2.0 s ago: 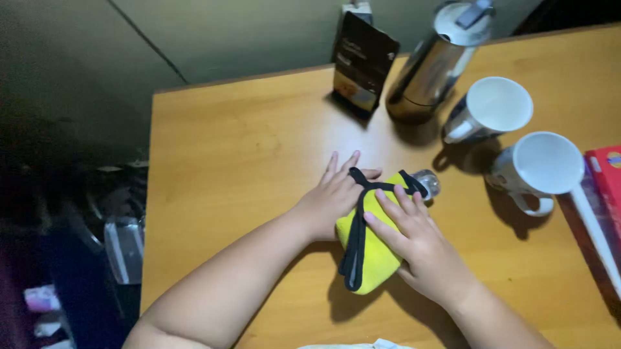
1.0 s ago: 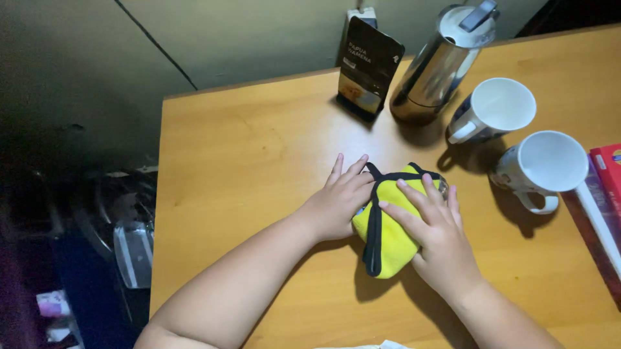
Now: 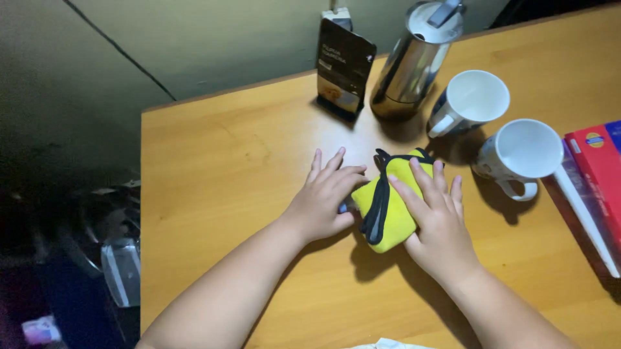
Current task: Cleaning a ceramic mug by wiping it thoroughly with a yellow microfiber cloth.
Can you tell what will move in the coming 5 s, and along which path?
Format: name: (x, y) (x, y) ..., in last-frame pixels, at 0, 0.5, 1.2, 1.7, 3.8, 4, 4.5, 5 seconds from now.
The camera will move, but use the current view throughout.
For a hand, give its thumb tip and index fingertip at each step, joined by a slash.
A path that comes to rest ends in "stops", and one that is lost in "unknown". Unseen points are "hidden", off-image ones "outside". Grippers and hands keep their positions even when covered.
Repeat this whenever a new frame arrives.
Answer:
yellow microfiber cloth with black trim: (390, 201) (388, 201) (391, 188) (382, 189) (480, 288) (480, 288) (464, 262) (387, 157)
white ceramic mug with colorful print: (518, 156) (518, 156) (518, 156) (518, 156) (423, 165) (366, 176) (357, 175) (362, 172)
clear water bottle with blue cap: (349, 206) (347, 201) (343, 194) (341, 200) outside stops
left hand: (357, 217)/(365, 181) (362, 218)/(365, 170) (356, 213)/(349, 176) (351, 205)/(359, 179) (438, 189)/(417, 137) (378, 196)/(348, 150) (360, 199)/(333, 149) (364, 196)/(344, 145)
right hand: (399, 220)/(391, 179) (392, 225)/(387, 179) (395, 205)/(402, 162) (391, 201)/(391, 160) unknown

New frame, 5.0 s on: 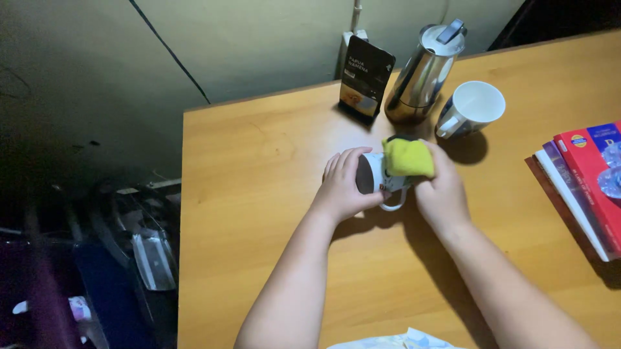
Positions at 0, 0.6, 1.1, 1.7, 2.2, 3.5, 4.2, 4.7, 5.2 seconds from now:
yellow microfiber cloth with black trim: (408, 158) (388, 169) (365, 198) (391, 172) (379, 196) (395, 170) (403, 158) (377, 184) (397, 162)
white ceramic mug with colorful print: (382, 174) (373, 179) (383, 159) (373, 157) (375, 160) (368, 162) (373, 170) (367, 164) (365, 173)
left hand: (386, 194)/(367, 147) (369, 196)/(362, 154) (366, 180)/(356, 144) (375, 196)/(357, 143) (370, 184)/(355, 145) (373, 192)/(351, 142) (369, 198)/(355, 144) (370, 185)/(359, 143) (377, 198)/(354, 149)
right hand: (424, 174)/(421, 144) (394, 200)/(377, 161) (377, 220)/(360, 194) (402, 186)/(406, 159) (386, 204)/(382, 185) (409, 181)/(408, 157) (411, 176)/(413, 147) (383, 211)/(369, 178) (409, 181)/(409, 149)

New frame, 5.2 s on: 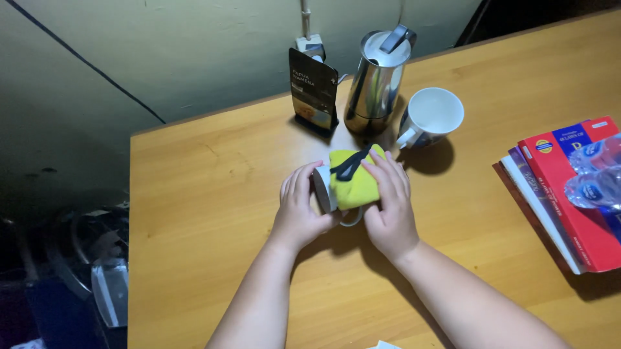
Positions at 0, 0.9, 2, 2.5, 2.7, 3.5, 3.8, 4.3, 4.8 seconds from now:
yellow microfiber cloth with black trim: (356, 177) (358, 175) (344, 199) (375, 164) (367, 168) (341, 207) (365, 175) (341, 207) (355, 188)
white ceramic mug with colorful print: (330, 187) (332, 188) (341, 166) (344, 185) (342, 189) (342, 175) (337, 193) (339, 174) (330, 191)
left hand: (344, 212)/(317, 163) (345, 214)/(320, 163) (340, 201)/(316, 168) (350, 213)/(324, 170) (353, 219)/(326, 169) (340, 195)/(333, 168) (360, 219)/(327, 169) (327, 179)/(338, 171) (356, 219)/(327, 169)
right hand: (373, 194)/(369, 162) (374, 194)/(370, 163) (357, 216)/(343, 190) (374, 187)/(391, 156) (373, 184)/(383, 155) (353, 223)/(332, 207) (380, 191)/(378, 161) (360, 222)/(340, 200) (378, 201)/(367, 172)

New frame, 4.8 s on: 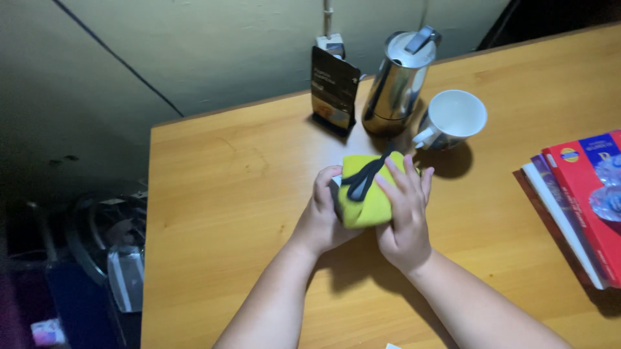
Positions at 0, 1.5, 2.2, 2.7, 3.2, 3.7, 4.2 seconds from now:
yellow microfiber cloth with black trim: (369, 189) (378, 183) (365, 195) (348, 221) (375, 184) (352, 208) (380, 181)
white ceramic mug with colorful print: (343, 191) (348, 194) (338, 192) (360, 176) (347, 194) (359, 171) (347, 193)
left hand: (368, 221)/(341, 170) (370, 223)/(340, 170) (371, 216)/(343, 175) (343, 185)/(347, 172) (371, 223)/(342, 170) (345, 185)/(346, 171) (367, 220)/(336, 169)
right hand: (390, 204)/(381, 174) (392, 197)/(396, 166) (384, 209)/(376, 183) (368, 227)/(353, 211) (393, 200)/(387, 170) (371, 219)/(358, 198) (384, 193)/(399, 166)

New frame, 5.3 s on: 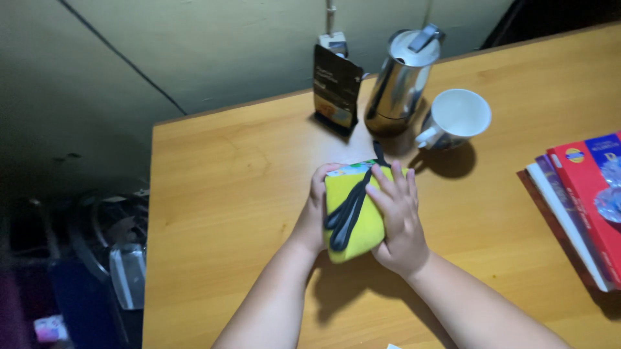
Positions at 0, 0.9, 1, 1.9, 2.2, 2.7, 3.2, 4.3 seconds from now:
yellow microfiber cloth with black trim: (355, 212) (356, 208) (343, 230) (344, 225) (347, 219) (363, 203) (358, 208) (359, 212)
left hand: (366, 216)/(336, 170) (365, 213)/(336, 169) (330, 186)/(339, 170) (347, 194)/(340, 170) (343, 190)/(343, 171) (366, 214)/(333, 168) (366, 214)/(332, 167) (351, 197)/(335, 166)
right hand: (367, 215)/(373, 184) (366, 212)/(373, 178) (353, 231)/(356, 198) (358, 225)/(357, 194) (351, 226)/(355, 196) (376, 203)/(384, 172) (368, 212)/(369, 182) (367, 215)/(364, 187)

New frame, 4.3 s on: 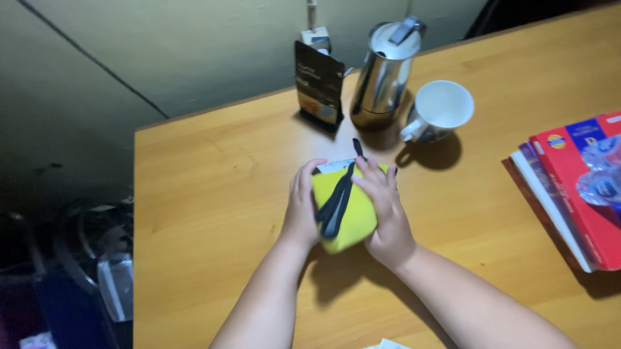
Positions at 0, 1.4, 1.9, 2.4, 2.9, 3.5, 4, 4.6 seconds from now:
yellow microfiber cloth with black trim: (346, 206) (330, 228) (361, 183) (345, 212) (353, 186) (364, 183) (326, 240) (384, 177)
white ceramic mug with colorful print: (337, 169) (363, 172) (348, 193) (366, 165) (353, 173) (338, 183) (363, 170) (349, 176)
left hand: (339, 191)/(322, 161) (348, 198)/(340, 172) (355, 210)/(335, 163) (349, 202)/(338, 161) (355, 210)/(332, 158) (356, 207)/(340, 159) (353, 199)/(336, 156) (353, 211)/(337, 159)
right hand: (354, 209)/(350, 181) (347, 224)/(341, 193) (372, 188)/(386, 150) (348, 217)/(353, 179) (374, 192)/(373, 156) (375, 185)/(381, 156) (330, 243)/(332, 213) (385, 178)/(404, 156)

